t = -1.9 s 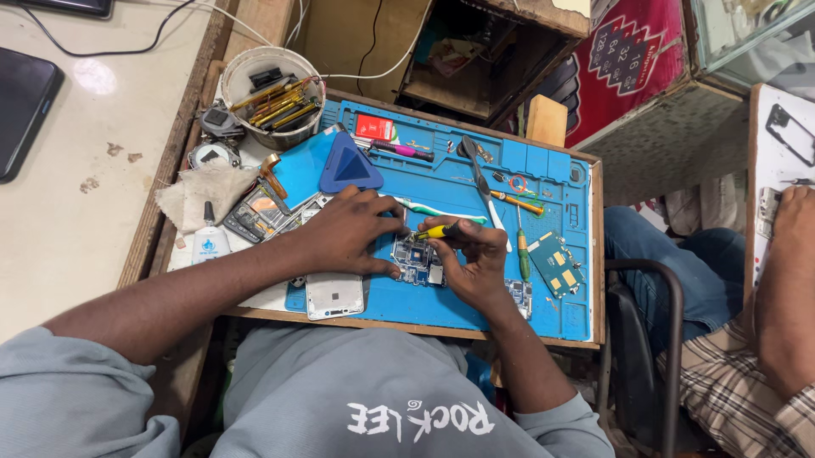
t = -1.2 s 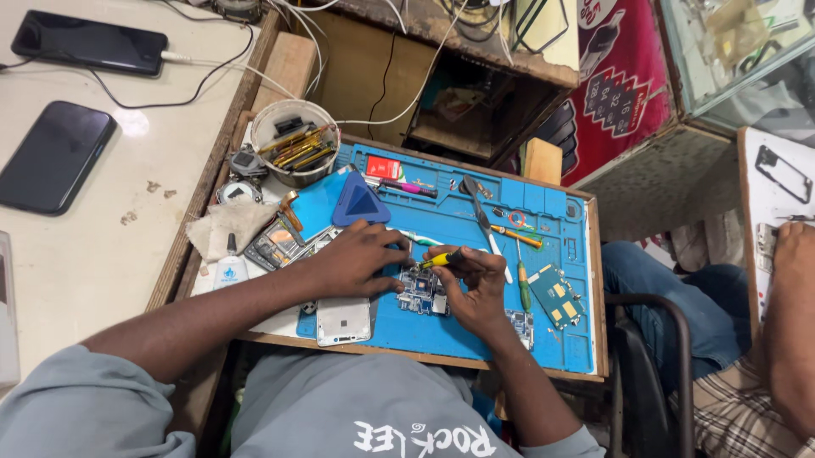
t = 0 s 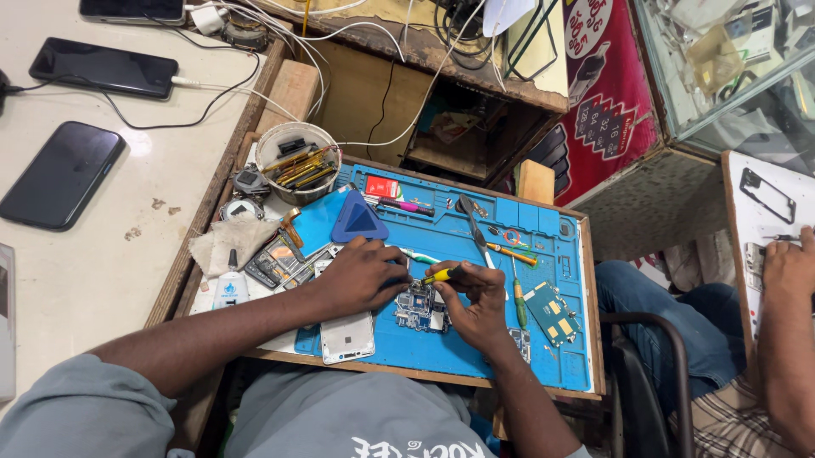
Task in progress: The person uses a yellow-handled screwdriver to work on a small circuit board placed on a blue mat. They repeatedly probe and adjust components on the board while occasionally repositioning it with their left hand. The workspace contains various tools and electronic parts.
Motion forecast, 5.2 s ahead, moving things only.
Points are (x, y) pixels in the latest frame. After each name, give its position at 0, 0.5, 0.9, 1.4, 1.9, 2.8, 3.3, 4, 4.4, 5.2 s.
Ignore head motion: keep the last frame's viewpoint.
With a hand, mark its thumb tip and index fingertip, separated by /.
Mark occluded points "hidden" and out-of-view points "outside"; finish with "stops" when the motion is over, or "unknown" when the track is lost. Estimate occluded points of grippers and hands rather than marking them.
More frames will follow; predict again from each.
yellow-handled screwdriver: (441, 276) (441, 275) (439, 276) (438, 280) (435, 285) (437, 276) (457, 265) (455, 268) (452, 270) (443, 270)
right hand: (439, 286)/(462, 263) (438, 285)/(460, 261) (436, 290)/(457, 264) (432, 295)/(455, 267) (430, 300)/(451, 281) (434, 289)/(455, 260) (451, 274)/(479, 249) (448, 278)/(474, 253) (445, 281)/(471, 250) (440, 280)/(465, 250)

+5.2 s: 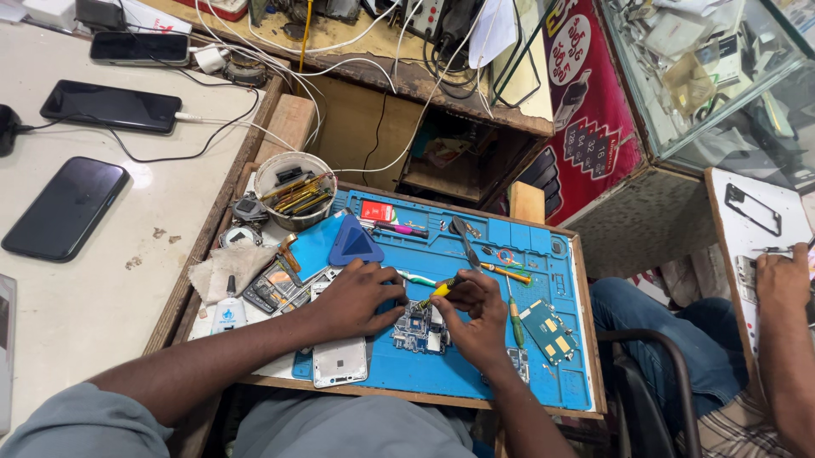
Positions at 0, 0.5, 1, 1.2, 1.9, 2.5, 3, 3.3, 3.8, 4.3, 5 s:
left hand: (400, 316)/(399, 303) (401, 317)/(399, 303) (402, 317)/(401, 303) (399, 317)/(399, 304) (400, 318)/(399, 303) (401, 317)/(399, 304) (399, 317)/(398, 304) (401, 317)/(400, 303) (419, 336)/(427, 313) (542, 439)/(557, 412) (467, 370)/(499, 340)

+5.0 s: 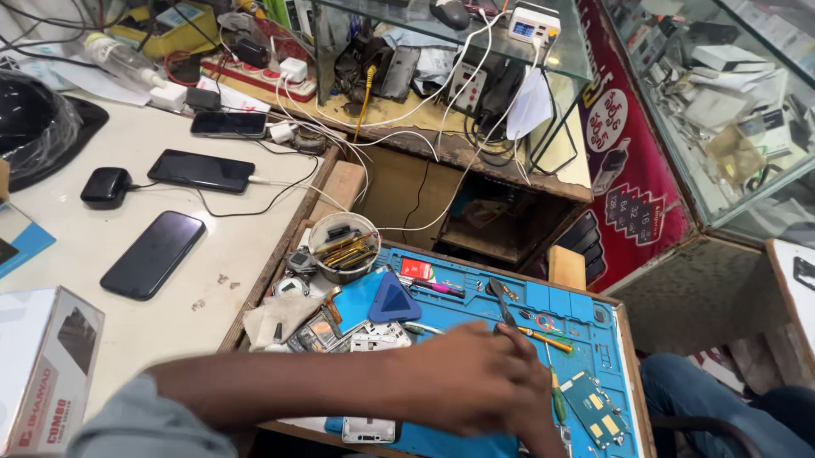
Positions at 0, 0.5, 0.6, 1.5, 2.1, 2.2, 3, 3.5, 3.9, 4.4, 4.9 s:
left hand: (501, 433)/(534, 403) (437, 395)/(439, 362) (437, 393)/(437, 363) (436, 372)/(430, 360) (424, 331)/(417, 342) (427, 327)/(421, 336) (361, 384)/(347, 384) (253, 290)/(257, 304) (237, 277)/(245, 289) (241, 257)/(248, 270) (248, 264)/(255, 277)

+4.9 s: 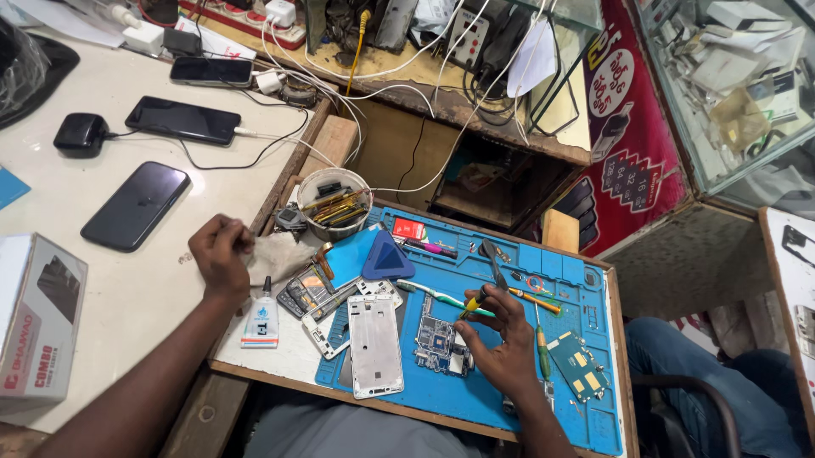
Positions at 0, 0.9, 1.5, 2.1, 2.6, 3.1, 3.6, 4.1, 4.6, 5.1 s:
left hand: (230, 223)/(238, 237) (233, 230)/(243, 244) (211, 210)/(220, 224) (216, 185)/(227, 200) (229, 225)/(237, 241) (233, 179)/(242, 190) (215, 189)/(225, 203) (232, 174)/(241, 188) (202, 194)/(211, 207) (283, 253)/(280, 260)

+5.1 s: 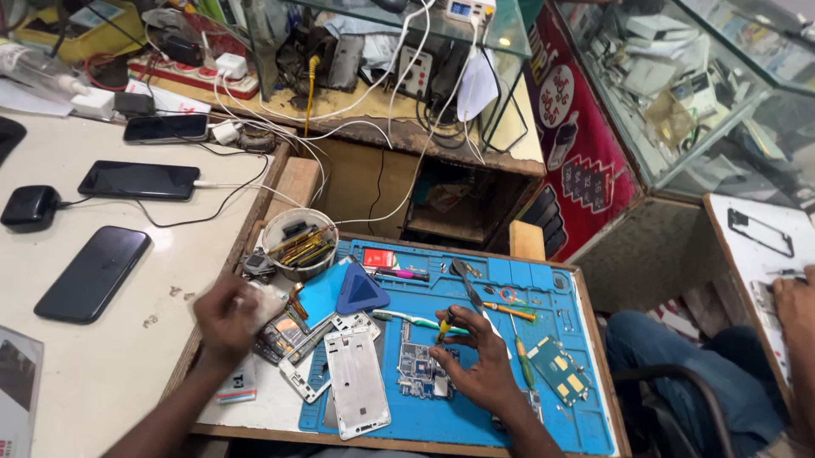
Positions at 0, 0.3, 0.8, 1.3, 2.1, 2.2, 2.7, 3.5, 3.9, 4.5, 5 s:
left hand: (253, 292)/(250, 299) (389, 378)/(389, 357) (401, 378)/(408, 350) (401, 378)/(407, 350) (401, 382)/(409, 352) (401, 381)/(409, 353) (406, 379)/(413, 349) (392, 370)/(405, 353) (388, 364)/(403, 353) (390, 357)/(402, 348) (392, 355)/(402, 346)
right hand: (433, 351)/(451, 305) (441, 345)/(451, 310) (436, 349)/(450, 312) (435, 348)/(451, 312) (435, 351)/(450, 313) (433, 351)/(448, 313) (444, 345)/(445, 315) (440, 348)/(446, 318) stops

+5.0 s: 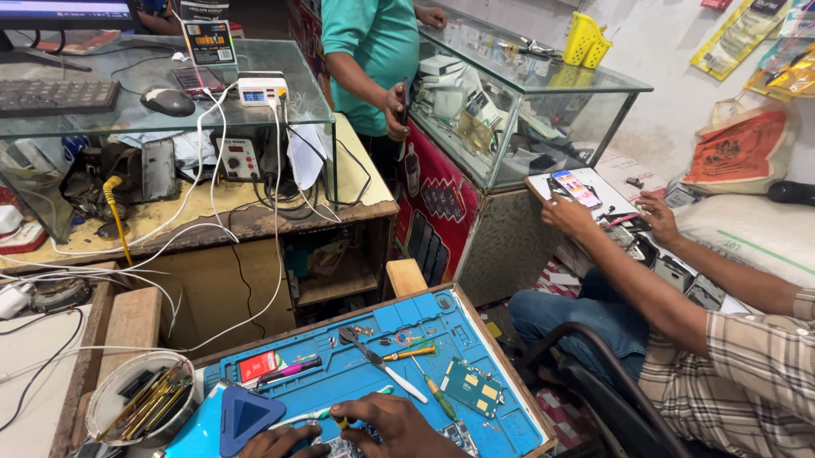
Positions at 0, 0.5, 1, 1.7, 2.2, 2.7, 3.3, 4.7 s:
yellow-handled screwdriver: (341, 420) (346, 419) (348, 418) (336, 419) (330, 427) (327, 429) (332, 414) (331, 421)
small blue circuit board: (341, 452) (345, 450) (344, 457) outside outside outside outside outside
left hand: (317, 454)/(325, 438) outside/(327, 441) (309, 449)/(321, 436) outside/(311, 456) outside outside outside/(308, 457) outside

